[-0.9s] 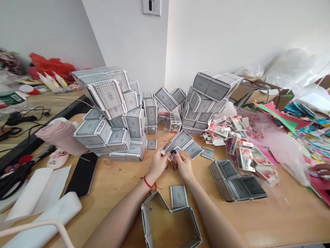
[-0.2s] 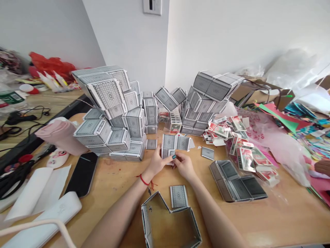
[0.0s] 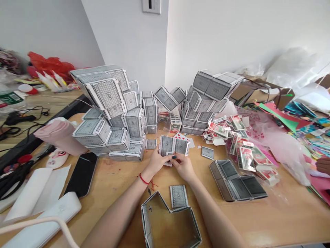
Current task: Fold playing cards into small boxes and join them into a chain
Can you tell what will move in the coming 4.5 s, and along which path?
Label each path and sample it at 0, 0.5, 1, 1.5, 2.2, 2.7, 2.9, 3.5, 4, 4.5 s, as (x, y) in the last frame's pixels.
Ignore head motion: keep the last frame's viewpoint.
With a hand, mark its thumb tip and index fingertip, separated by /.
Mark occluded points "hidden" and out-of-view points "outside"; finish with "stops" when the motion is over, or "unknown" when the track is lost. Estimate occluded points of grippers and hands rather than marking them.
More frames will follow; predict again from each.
joined folded grey playing cards: (173, 147) (174, 146) (170, 144) (170, 147) (167, 150) (166, 149) (165, 148) (166, 150) (167, 152) (168, 153)
red hearts playing card: (181, 137) (181, 137) (182, 138) (182, 138) (187, 142) (187, 143) (182, 145) (179, 148) stops
left hand: (174, 157)/(169, 147) (174, 154)/(169, 147) (169, 148)/(167, 146) (164, 155)/(164, 142) (163, 150)/(159, 140) (160, 146)/(161, 139) (159, 146)/(160, 138) (159, 145)/(160, 138) stops
right hand: (172, 160)/(171, 163) (171, 158)/(170, 163) (170, 158)/(168, 162) (187, 149)/(190, 139) (189, 150)/(194, 140) (189, 152)/(192, 140) (185, 155)/(187, 142) (184, 154)/(184, 144) (184, 154)/(183, 146) (185, 154)/(183, 146)

